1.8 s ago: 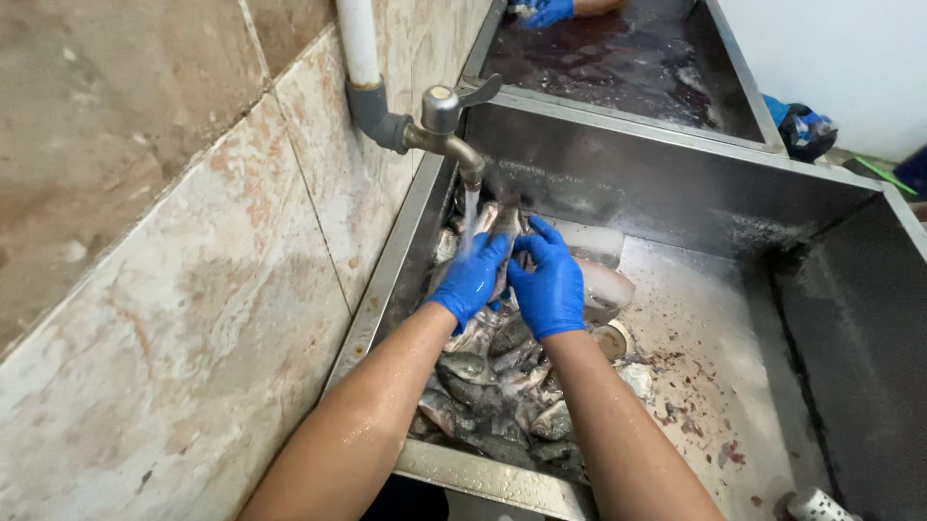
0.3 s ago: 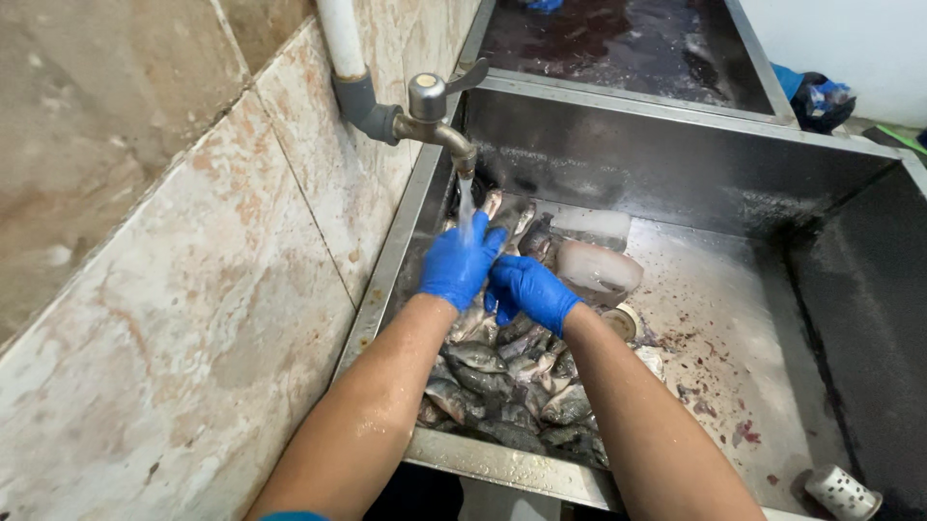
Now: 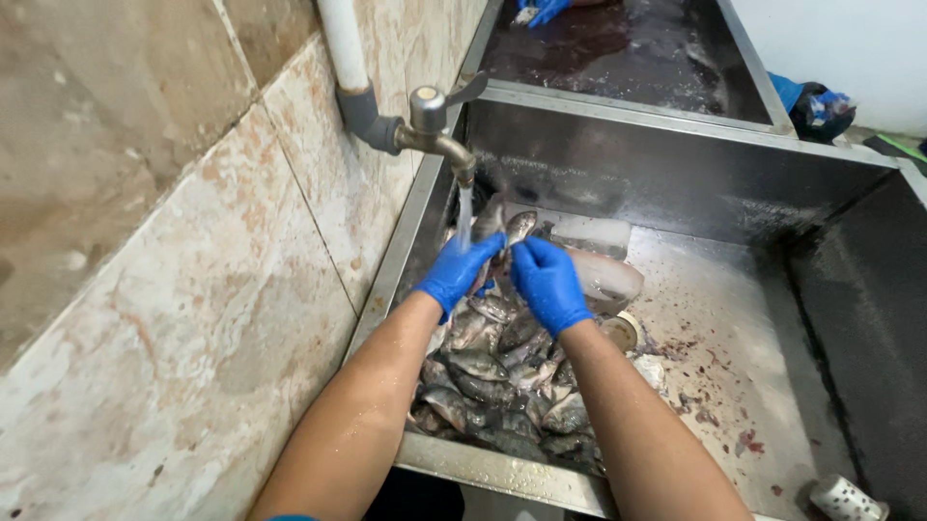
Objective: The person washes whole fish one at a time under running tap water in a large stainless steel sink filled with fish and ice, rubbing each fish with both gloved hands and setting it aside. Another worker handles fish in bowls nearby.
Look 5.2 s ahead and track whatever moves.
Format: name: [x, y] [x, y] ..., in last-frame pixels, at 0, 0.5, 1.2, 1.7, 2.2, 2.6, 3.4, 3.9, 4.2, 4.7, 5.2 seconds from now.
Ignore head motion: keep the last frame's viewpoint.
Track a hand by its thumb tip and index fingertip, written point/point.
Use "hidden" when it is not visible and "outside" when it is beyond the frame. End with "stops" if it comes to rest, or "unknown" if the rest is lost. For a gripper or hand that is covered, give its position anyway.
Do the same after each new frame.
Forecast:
small gray whole fish: [490, 232] [479, 246] [484, 246] [470, 265] [464, 287] [468, 286] [474, 234] [501, 247] [501, 270] outside hidden
left hand: [499, 238]/[502, 242] [475, 254]/[484, 251] [479, 212]/[493, 227] [474, 234]/[487, 254] [485, 274]/[475, 276] [490, 279]/[473, 278] [484, 223]/[489, 228] [501, 239]/[498, 255] [489, 244]/[485, 259] [453, 270]/[433, 279] [457, 305]/[445, 329]
right hand: [514, 246]/[510, 261] [493, 243]/[490, 240] [496, 266]/[488, 236] [461, 282]/[456, 256] [466, 280]/[475, 274] [472, 268]/[478, 273] [535, 231]/[532, 244] [505, 260]/[501, 274] [504, 268]/[511, 284] outside outside

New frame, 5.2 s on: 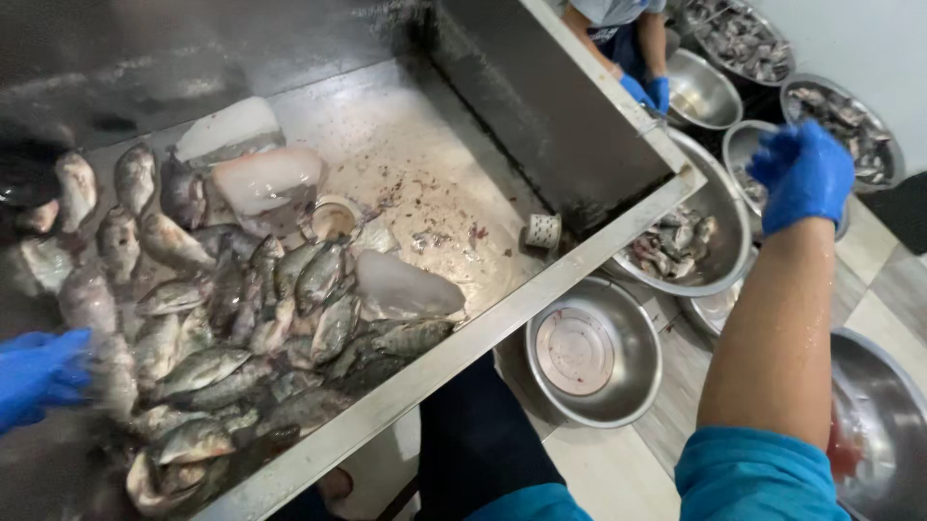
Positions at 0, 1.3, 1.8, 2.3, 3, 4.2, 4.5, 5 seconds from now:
small gray whole fish: hidden [129, 290] [8, 253] [47, 242] [54, 232] [31, 212] [20, 212] [19, 213]
left hand: [106, 325]/[123, 357] [87, 279]/[110, 301] [52, 256]/[84, 246] [98, 254]/[127, 254] [112, 251]/[118, 236] [64, 229]/[87, 218] [24, 224]/[49, 228] [4, 229]/outside
right hand: [809, 119]/[787, 130] [97, 253]/[122, 253] [37, 285]/[9, 253] [91, 266]/[100, 250] [74, 241]/[92, 227] [71, 253]/[48, 224] [75, 266]/[54, 254] [67, 257]/[55, 274]

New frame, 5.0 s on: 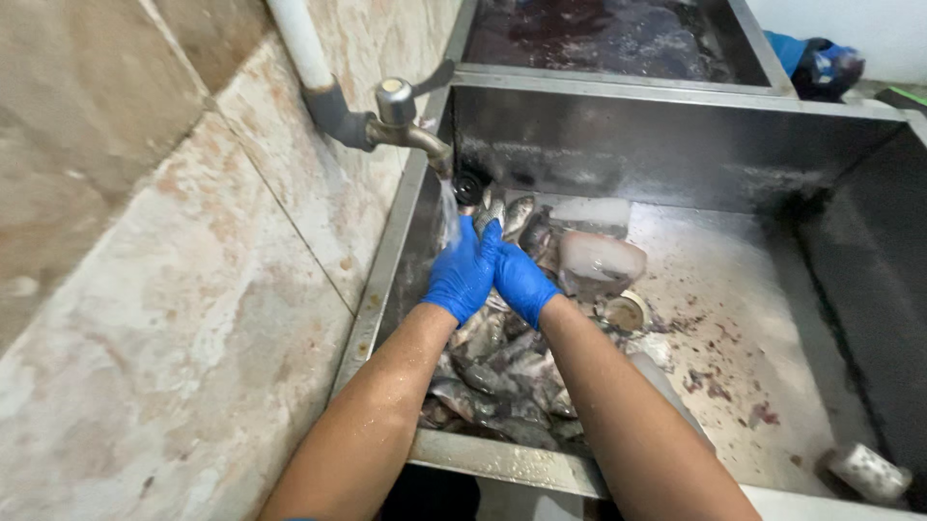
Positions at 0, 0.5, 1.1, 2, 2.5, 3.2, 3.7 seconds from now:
small gray whole fish: [492, 220] [481, 238] [479, 238] [475, 234] [484, 231] [480, 227] [464, 238]
left hand: [497, 228]/[475, 206] [478, 218]/[467, 223] [464, 212]/[470, 216] [464, 232]/[462, 240] [481, 240]/[481, 240] [470, 225]/[470, 233] [465, 233]/[463, 236]
right hand: [484, 252]/[470, 257] [474, 259]/[477, 271] [527, 228]/[536, 243] [478, 228]/[482, 232] [500, 218]/[504, 215] [491, 224]/[492, 229] [502, 231]/[500, 237]

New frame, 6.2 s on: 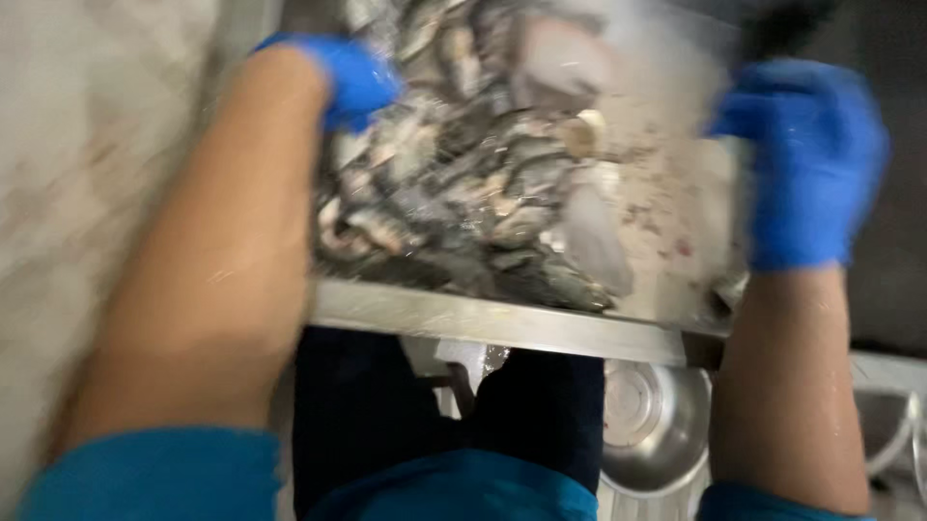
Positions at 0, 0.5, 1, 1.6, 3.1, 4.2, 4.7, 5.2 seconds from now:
small gray whole fish: hidden [523, 230] [468, 143] outside hidden hidden hidden hidden
right hand: [760, 143]/[754, 120] [539, 241]/[526, 203] [486, 171]/[487, 146] [483, 23]/outside unknown

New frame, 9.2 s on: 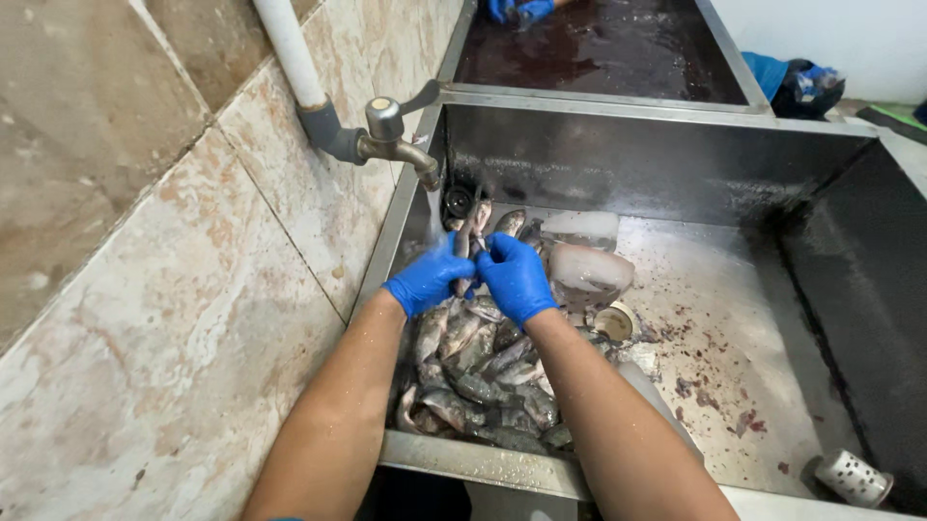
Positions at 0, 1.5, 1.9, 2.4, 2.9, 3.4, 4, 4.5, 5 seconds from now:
small gray whole fish: [465, 249] [437, 223] [435, 231] [431, 241] [448, 238] [450, 246] [449, 244] [474, 233] [480, 234]
left hand: [471, 262]/[475, 256] [432, 220]/[424, 226] [431, 233]/[444, 240] [426, 218]/[454, 237] [431, 214]/[460, 227] [437, 209]/[464, 228] [439, 208]/[461, 214] [467, 236]/[464, 231] [475, 250]/[477, 254]
right hand: [478, 253]/[481, 257] [436, 246]/[434, 238] [431, 261]/[433, 259] [428, 267]/[427, 257] [435, 256]/[453, 276] [474, 237]/[485, 239] [466, 243]/[465, 253] [493, 231]/[494, 239] [490, 229]/[492, 241]

